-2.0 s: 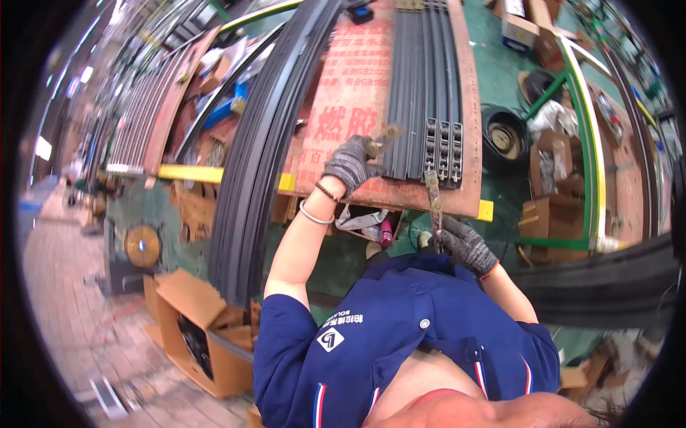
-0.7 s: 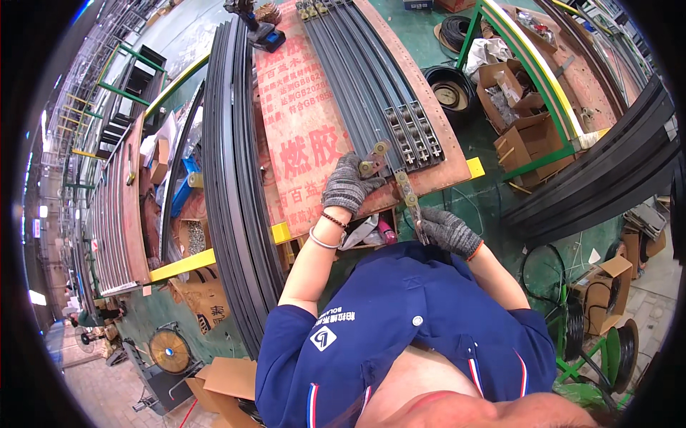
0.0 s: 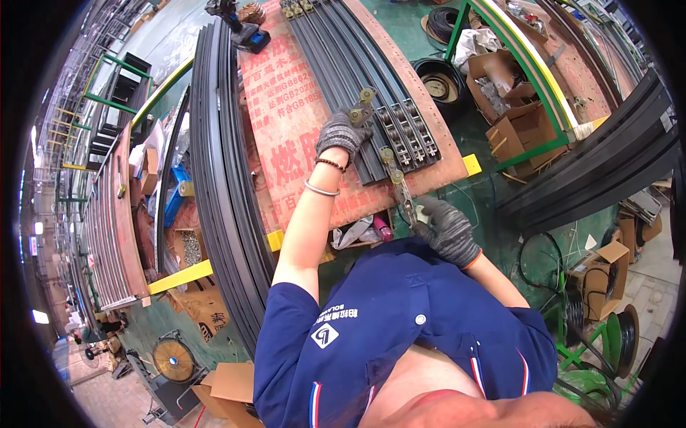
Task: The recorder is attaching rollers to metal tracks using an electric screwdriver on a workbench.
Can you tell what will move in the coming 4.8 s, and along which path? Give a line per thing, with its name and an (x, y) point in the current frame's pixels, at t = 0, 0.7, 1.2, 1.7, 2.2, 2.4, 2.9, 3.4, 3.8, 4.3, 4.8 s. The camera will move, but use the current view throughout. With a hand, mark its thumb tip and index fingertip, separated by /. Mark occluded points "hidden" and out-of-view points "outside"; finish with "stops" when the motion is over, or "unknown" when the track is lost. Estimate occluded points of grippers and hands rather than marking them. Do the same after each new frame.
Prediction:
metal roller assembly with yellowish wheels: (399, 186) (382, 146) (381, 136) stops
metal roller assembly with yellowish wheels: (364, 106) (362, 101) (366, 100) (365, 100) (358, 101) (361, 141) (391, 177) (410, 203) (399, 204) (402, 206) (396, 202)
metal roller assembly with yellowish wheels: (357, 113) (354, 109) (358, 108) (357, 108) (349, 106) (343, 133) (358, 157) (329, 103) (350, 102) stops
left hand: (370, 133)/(351, 118) (367, 128)/(351, 116) (368, 128)/(353, 115) (368, 128)/(353, 115) (365, 126)/(350, 115) (365, 133)/(368, 131) (380, 165)/(382, 152) (350, 124)/(337, 123) (365, 129)/(347, 116) (363, 128)/(349, 119) (360, 126)/(350, 120)
right hand: (422, 221)/(422, 200) (410, 185)/(405, 173) (406, 169)/(403, 159) (403, 166)/(400, 158) (406, 171)/(407, 161) (401, 190)/(400, 175) (400, 208)/(396, 201) (422, 236)/(420, 226) (414, 233)/(411, 226) (419, 233)/(415, 225) (411, 235)/(409, 221)

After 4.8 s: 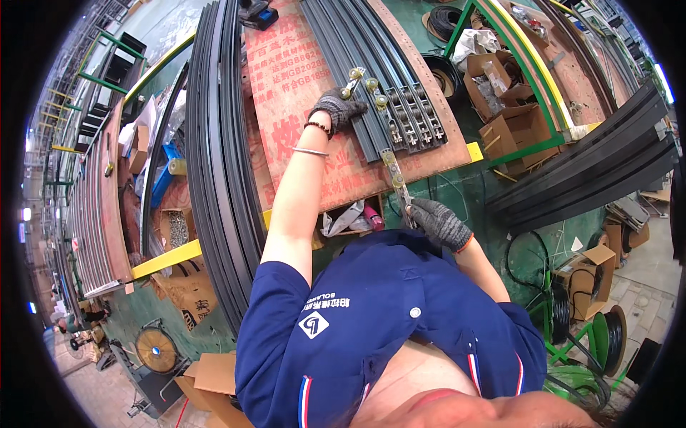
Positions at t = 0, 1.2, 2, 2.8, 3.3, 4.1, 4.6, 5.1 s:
metal roller assembly with yellowish wheels: (398, 184) (371, 119) stops
metal roller assembly with yellowish wheels: (350, 85) (344, 87) (347, 125) (395, 197) (392, 194) (393, 192) (393, 192) (387, 190)
left hand: (362, 108)/(352, 103) (353, 105)/(344, 90) (349, 116)/(354, 117) (348, 110)/(336, 108) (351, 109)/(338, 105) stops
right hand: (412, 217)/(410, 204) (396, 154)/(390, 144) (401, 193)/(401, 175) (414, 227)/(407, 223) (410, 224)/(404, 222) (409, 222)/(403, 217) (411, 223)/(404, 216) (402, 224)/(396, 224)

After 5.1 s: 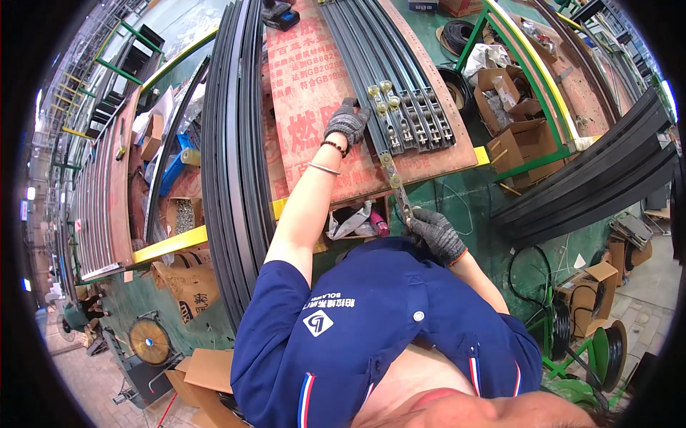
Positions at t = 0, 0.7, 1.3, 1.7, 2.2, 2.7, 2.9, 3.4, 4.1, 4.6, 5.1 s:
metal roller assembly with yellowish wheels: (397, 186) (385, 149) (374, 122) stops
left hand: (368, 110)/(354, 105) (372, 116)/(360, 108) (361, 108)/(359, 100) (360, 102)/(356, 96) (361, 102)/(355, 94) (360, 101)/(354, 93) (361, 101)/(355, 93) (357, 99)/(341, 93) (369, 157)/(343, 150) (373, 157)/(352, 148) (378, 185)/(369, 184)
right hand: (409, 221)/(404, 222) (401, 200)/(407, 173) (424, 209)/(432, 187) (425, 211)/(434, 189) (428, 212)/(436, 189) (429, 216)/(438, 193) (433, 220)/(442, 196) (462, 212)/(470, 192) (511, 162)/(509, 143) (506, 132)/(499, 116) (470, 77)/(459, 67)

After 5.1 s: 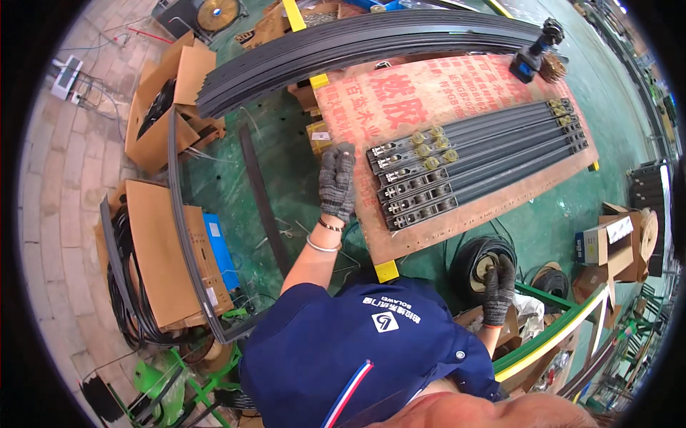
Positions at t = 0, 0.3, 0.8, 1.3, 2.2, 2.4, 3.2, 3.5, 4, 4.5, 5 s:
left hand: (343, 158)/(345, 151) (379, 181)/(368, 164) (325, 172)/(325, 162) (321, 173)/(328, 161) (293, 183)/(308, 172) (292, 187)/(305, 176) (289, 193)/(304, 181) (286, 195)/(301, 180) (287, 188)/(296, 180) (292, 182)/(289, 181) (513, 126)/(499, 103)
right hand: (491, 268)/(501, 255) (501, 231)/(507, 218) (589, 188)/(586, 180) (594, 131)/(578, 123) (580, 104)/(563, 93) (575, 107)/(568, 94) (585, 108)/(565, 96) (585, 106)/(565, 94) (582, 102)/(561, 91) (577, 102)/(559, 90) (576, 94)/(555, 84)

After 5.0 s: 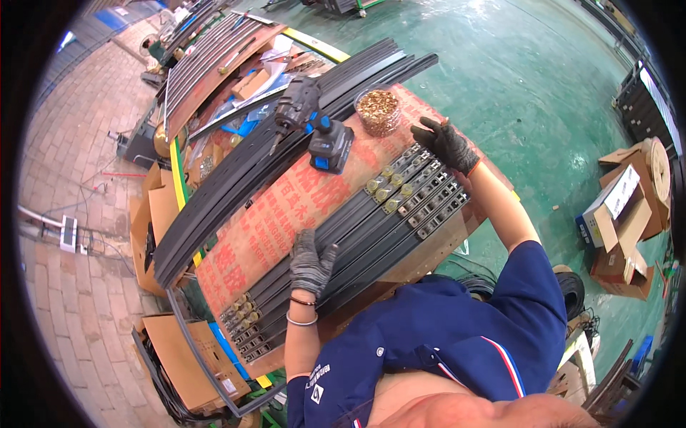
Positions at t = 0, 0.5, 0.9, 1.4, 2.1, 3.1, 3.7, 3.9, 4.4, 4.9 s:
black and blue cordless screwdriver: (316, 125) (316, 125) (316, 125) (316, 125) (316, 125) (503, 132) (528, 146) (514, 134) (512, 142) (520, 137)
left hand: (332, 247)/(308, 230) (343, 250)/(317, 230) (337, 253)/(314, 231) (337, 255)/(319, 232) (350, 240)/(326, 222) (350, 238)/(328, 221) (366, 148)/(353, 138) (375, 107)/(364, 103) (376, 113)/(368, 109) (356, 95)/(355, 95)
right hand: (448, 118)/(419, 121) (451, 122)/(420, 122) (460, 117)/(429, 121) (453, 127)/(424, 128) (353, 127)/(351, 92) (500, 103)/(517, 100) (514, 137)/(532, 127) (496, 135)/(506, 119) (502, 161)/(503, 140) (516, 154)/(494, 128)

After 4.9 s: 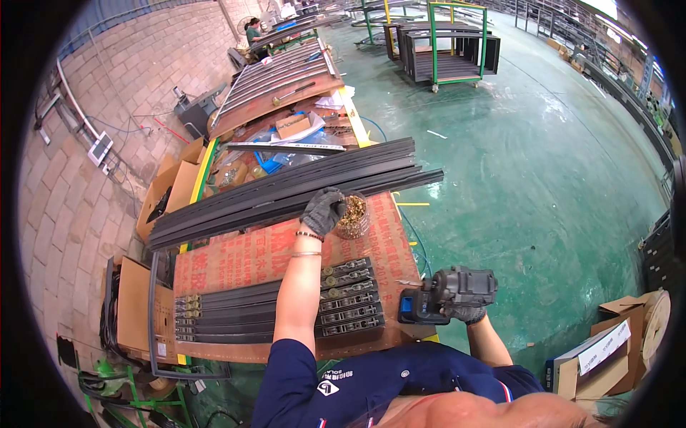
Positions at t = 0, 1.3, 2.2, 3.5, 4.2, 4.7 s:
black and blue cordless screwdriver: (448, 296) (430, 298) (425, 318) (401, 352) (369, 331) (361, 331)
left hand: (336, 194)/(336, 194) (329, 204)/(333, 198) (315, 323)/(318, 312) (345, 339)/(364, 339) (300, 348)/(309, 346) (301, 346)/(310, 346)
right hand: (441, 309)/(436, 275) (413, 310)/(410, 281) (409, 325)/(409, 305) (429, 364)/(413, 333) (402, 342)/(402, 323) (395, 343)/(397, 324)

